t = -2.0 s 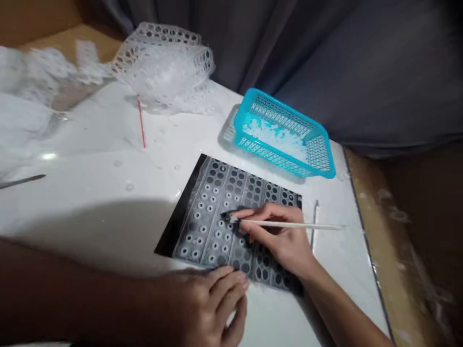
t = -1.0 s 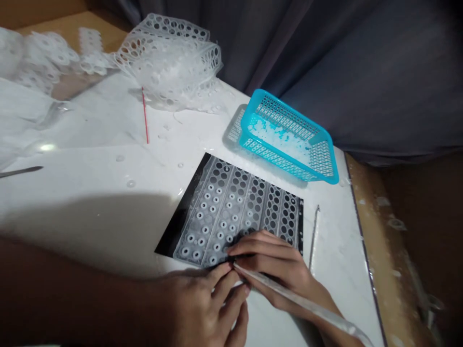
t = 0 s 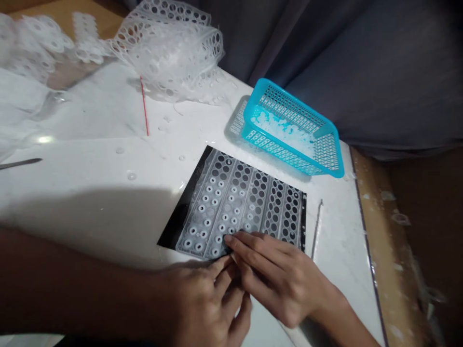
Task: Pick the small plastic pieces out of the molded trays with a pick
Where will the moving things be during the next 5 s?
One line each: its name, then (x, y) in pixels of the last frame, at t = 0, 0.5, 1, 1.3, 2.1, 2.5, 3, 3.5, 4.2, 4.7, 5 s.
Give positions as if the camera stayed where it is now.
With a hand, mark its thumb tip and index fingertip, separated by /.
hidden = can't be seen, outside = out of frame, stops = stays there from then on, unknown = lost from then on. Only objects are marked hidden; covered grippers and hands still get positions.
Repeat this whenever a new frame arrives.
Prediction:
long white pick tool: (288, 329) (292, 284) (297, 302) (289, 303) (305, 249) (380, 250) (321, 279) (287, 279) (276, 279) (269, 279) (309, 260)
small translucent plastic ring: hidden hidden hidden hidden (231, 228) (286, 173) hidden hidden hidden hidden hidden
left hand: (239, 308)/(248, 297) (242, 312)/(249, 298) (242, 301)/(247, 294) (242, 305)/(248, 295) (244, 304)/(247, 291) (238, 318)/(251, 300) (239, 299)/(252, 292) (238, 304)/(253, 300) (233, 312)/(231, 297) (234, 300)/(243, 294) (236, 311)/(245, 296)
right hand: (246, 271)/(235, 274) (243, 242)/(236, 247) (244, 267)/(234, 265) (243, 264)/(232, 260) (241, 229)/(239, 238) (291, 178)/(292, 183) (236, 252)/(234, 256) (235, 277)/(220, 271) (228, 289)/(227, 281) (228, 247)/(221, 256) unknown

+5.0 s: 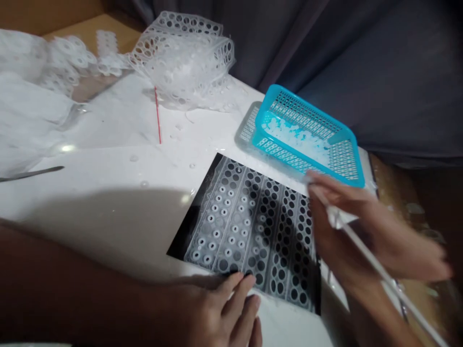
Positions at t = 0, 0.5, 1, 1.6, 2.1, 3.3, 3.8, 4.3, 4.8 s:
long white pick tool: (332, 285) (428, 249) (308, 309) (294, 322) (279, 330) (316, 240) (430, 196) (280, 274) (279, 289)
small translucent plastic ring: hidden hidden hidden hidden hidden (239, 216) (328, 147) hidden hidden
left hand: (246, 330)/(256, 315) (246, 300)/(254, 295) (248, 311)/(254, 311) (242, 315)/(254, 313) (246, 317)/(253, 311) (246, 321)/(255, 305) (255, 337)/(278, 326) (249, 319)/(260, 310) (250, 320)/(262, 312)

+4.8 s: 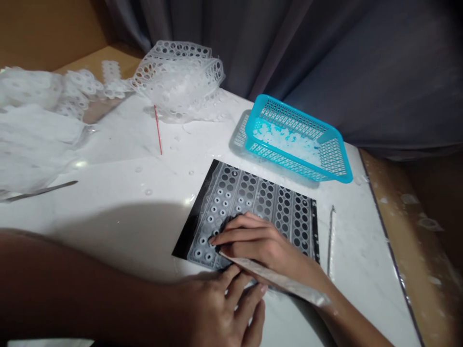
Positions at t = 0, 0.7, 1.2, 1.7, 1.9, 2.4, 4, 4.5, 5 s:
long white pick tool: (275, 279) (273, 315) (265, 222) (357, 226) (371, 170) (269, 283) hidden (396, 147) (290, 285)
small translucent plastic ring: hidden hidden (210, 228) (278, 161) hidden hidden hidden hidden hidden
left hand: (252, 314)/(263, 306) (244, 309)/(249, 309) (257, 309)/(263, 295) (253, 307)/(264, 298) (250, 312)/(263, 301) (250, 309)/(263, 302) (247, 305)/(264, 297) (251, 321)/(264, 304) (252, 307)/(256, 298)
right hand: (224, 260)/(223, 262) (221, 273)/(227, 264) (215, 233)/(222, 238) (283, 173)/(282, 173) (317, 146)/(317, 147) (220, 280)/(215, 275) unknown

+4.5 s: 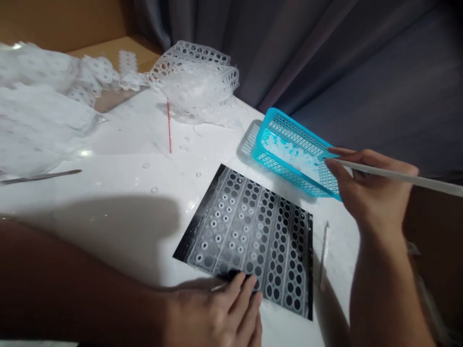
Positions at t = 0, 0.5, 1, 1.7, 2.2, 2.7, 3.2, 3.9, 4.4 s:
long white pick tool: (398, 176) (299, 299) (262, 309) (260, 309) (268, 332) (261, 273) (353, 235) (332, 265) (311, 271)
small translucent plastic ring: hidden hidden hidden hidden hidden (196, 245) (264, 171) hidden hidden
left hand: (247, 331)/(261, 314) (248, 316)/(253, 308) (240, 322)/(248, 312) (240, 321)/(247, 313) (235, 330)/(238, 330) (249, 319)/(259, 304) (245, 328)/(259, 311) (255, 338)/(273, 301) outside/(271, 304)
right hand: (325, 160)/(327, 162) (228, 273)/(222, 274) (213, 284)/(202, 280) (212, 273)/(209, 280) (211, 291)/(214, 287) (204, 252)/(201, 252) (273, 181)/(270, 189) (284, 235)/(284, 240) (272, 239)/(271, 246)

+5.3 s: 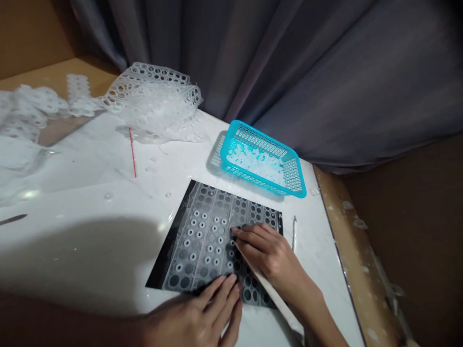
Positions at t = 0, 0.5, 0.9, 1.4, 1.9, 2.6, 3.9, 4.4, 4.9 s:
long white pick tool: (269, 289) (274, 273) (287, 235) (313, 206) (286, 269) (277, 300) (316, 225) (325, 193) (290, 252)
small translucent plastic ring: hidden (234, 232) (243, 217) hidden hidden hidden hidden hidden hidden
small translucent plastic ring: hidden hidden hidden hidden hidden hidden (261, 207) (278, 181) hidden
left hand: (229, 330)/(242, 304) (236, 344)/(244, 304) outside/(247, 307) (232, 343)/(246, 306) (233, 344)/(247, 304) outside/(246, 305) outside/(245, 305) outside/(254, 315) outside/(248, 305)
right hand: (241, 249)/(234, 251) (242, 242)/(236, 245) (247, 219)/(250, 230) (281, 181)/(281, 183) (245, 251)/(247, 257) (242, 258)/(238, 267) (266, 207)/(270, 213) (277, 182)/(276, 185) (247, 251)/(250, 254)

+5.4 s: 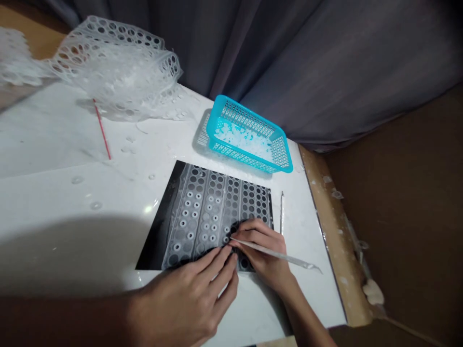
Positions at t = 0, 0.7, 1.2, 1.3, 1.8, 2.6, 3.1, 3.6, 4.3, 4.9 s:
long white pick tool: (276, 254) (278, 264) (264, 285) (264, 290) (260, 292) (274, 262) (320, 210) (297, 241) (281, 278) (275, 285)
small translucent plastic ring: hidden hidden hidden hidden hidden (231, 221) (272, 168) hidden hidden hidden
right hand: (236, 240)/(232, 241) (239, 241)/(231, 243) (238, 246)/(230, 243) (239, 246)/(231, 244) (236, 242)/(227, 243) (239, 228)/(234, 227) (277, 172)/(277, 171) (248, 224)/(246, 227) (240, 251)/(231, 252) (238, 251)/(229, 251)

